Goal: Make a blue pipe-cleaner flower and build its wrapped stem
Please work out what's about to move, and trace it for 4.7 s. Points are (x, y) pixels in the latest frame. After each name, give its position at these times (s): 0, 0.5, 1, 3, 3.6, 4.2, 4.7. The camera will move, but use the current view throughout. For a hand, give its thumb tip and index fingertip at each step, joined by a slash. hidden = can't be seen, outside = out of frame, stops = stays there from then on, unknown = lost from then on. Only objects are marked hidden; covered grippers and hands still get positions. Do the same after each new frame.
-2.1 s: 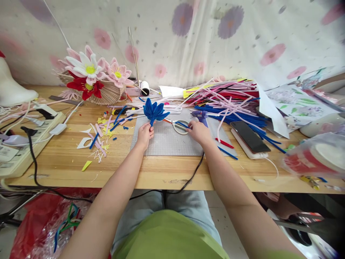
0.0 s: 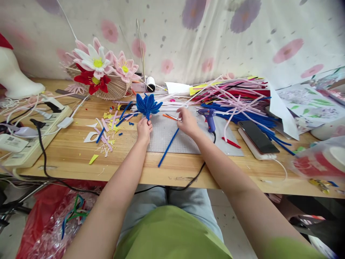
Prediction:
blue pipe-cleaner flower: (148, 106) (154, 108) (164, 110) (164, 108) (164, 110) (159, 111) (157, 111)
long blue pipe cleaner: (172, 140) (164, 133) (174, 118) (194, 124) (195, 123) (194, 124) (193, 124)
left hand: (148, 119)/(151, 117) (153, 120)/(157, 118) (159, 119)/(160, 124) (163, 121)/(163, 127) (161, 121)/(165, 125) (164, 121)/(164, 123) (164, 121)/(162, 123)
right hand: (179, 122)/(176, 113) (167, 133)/(167, 134) (171, 118)/(171, 119) (164, 118)/(168, 117) (165, 119)/(170, 117) (165, 120)/(169, 118) (165, 121)/(165, 121)

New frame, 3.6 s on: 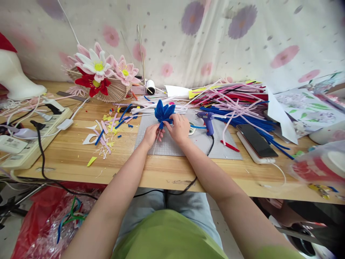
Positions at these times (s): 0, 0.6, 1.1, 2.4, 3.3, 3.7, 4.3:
blue pipe-cleaner flower: (163, 113) (158, 114) (156, 114) (168, 111) (156, 110) (159, 111) hidden
long blue pipe cleaner: (194, 127) (192, 127) (191, 127) (191, 136) (185, 125) (169, 124) (143, 122)
left hand: (160, 124)/(164, 128) (163, 124)/(163, 126) (162, 123)/(161, 125) (162, 125)/(167, 119) (160, 121)/(161, 121) (159, 127)/(160, 128) unknown
right hand: (164, 121)/(169, 120) (164, 122)/(168, 121) (164, 124)/(164, 123) (165, 126)/(165, 128) (164, 126)/(161, 123) (153, 126)/(153, 125) (153, 119)/(154, 121)

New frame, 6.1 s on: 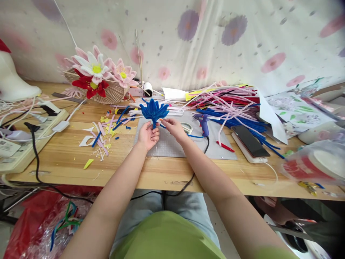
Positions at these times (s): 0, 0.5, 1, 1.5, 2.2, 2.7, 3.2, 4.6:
blue pipe-cleaner flower: (154, 112) (162, 112) (166, 114) (167, 115) (167, 115) (166, 115) (159, 117) (155, 112)
long blue pipe cleaner: (190, 135) (196, 142) (205, 154) (206, 156) (204, 154) (202, 152) (197, 144) (164, 122)
left hand: (152, 121)/(158, 124) (162, 130)/(164, 128) (155, 122)/(155, 127) (159, 130)/(159, 127) (155, 130)/(156, 125) (155, 124)/(153, 127) (162, 127)/(159, 128) (154, 122)/(155, 126)
right hand: (161, 120)/(162, 123) (160, 120)/(161, 123) (163, 122)/(167, 128) (165, 123)/(168, 129) (165, 123)/(168, 129) (164, 124)/(167, 130) (162, 126)/(160, 129) (162, 124)/(163, 126)

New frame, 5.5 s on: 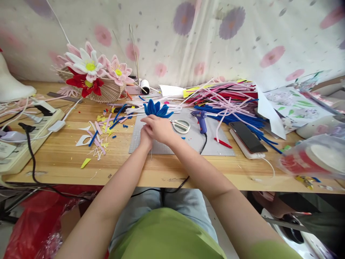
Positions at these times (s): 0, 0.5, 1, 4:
blue pipe-cleaner flower: (156, 110) (156, 109) (155, 107) (146, 117)
long blue pipe cleaner: (182, 138) (159, 149) (139, 123) (129, 100)
right hand: (147, 125)/(143, 123) (141, 124)/(137, 123) (139, 122)/(138, 121) (134, 104)/(134, 105)

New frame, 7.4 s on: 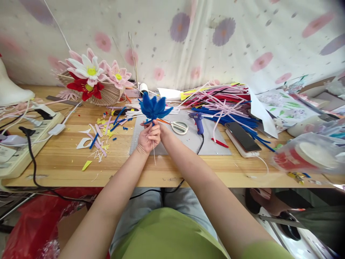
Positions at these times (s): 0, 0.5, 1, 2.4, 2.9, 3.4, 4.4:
blue pipe-cleaner flower: (154, 109) (159, 114) (157, 113) (154, 112) (154, 115) (153, 116) (152, 119)
long blue pipe cleaner: (146, 124) (143, 124) (136, 126) hidden (143, 124) (139, 118) (165, 122)
left hand: (152, 124)/(152, 123) (162, 127)/(163, 126) (158, 125)/(157, 124) (154, 128)/(152, 118) (158, 126)/(157, 125) unknown
right hand: (149, 122)/(145, 121) (159, 132)/(160, 134) (144, 126)/(144, 126) unknown

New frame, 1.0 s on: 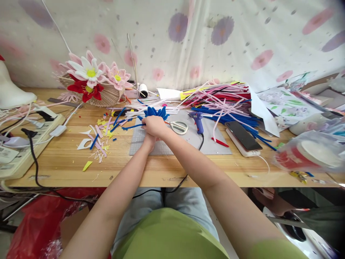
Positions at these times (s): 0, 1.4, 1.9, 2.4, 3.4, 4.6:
blue pipe-cleaner flower: (156, 113) (153, 112) (153, 115) (152, 116) stops
long blue pipe cleaner: (135, 126) hidden (142, 124) (138, 118) (164, 122) (163, 124)
left hand: (157, 125)/(157, 124) (153, 128)/(151, 119) (157, 126)/(156, 125) unknown

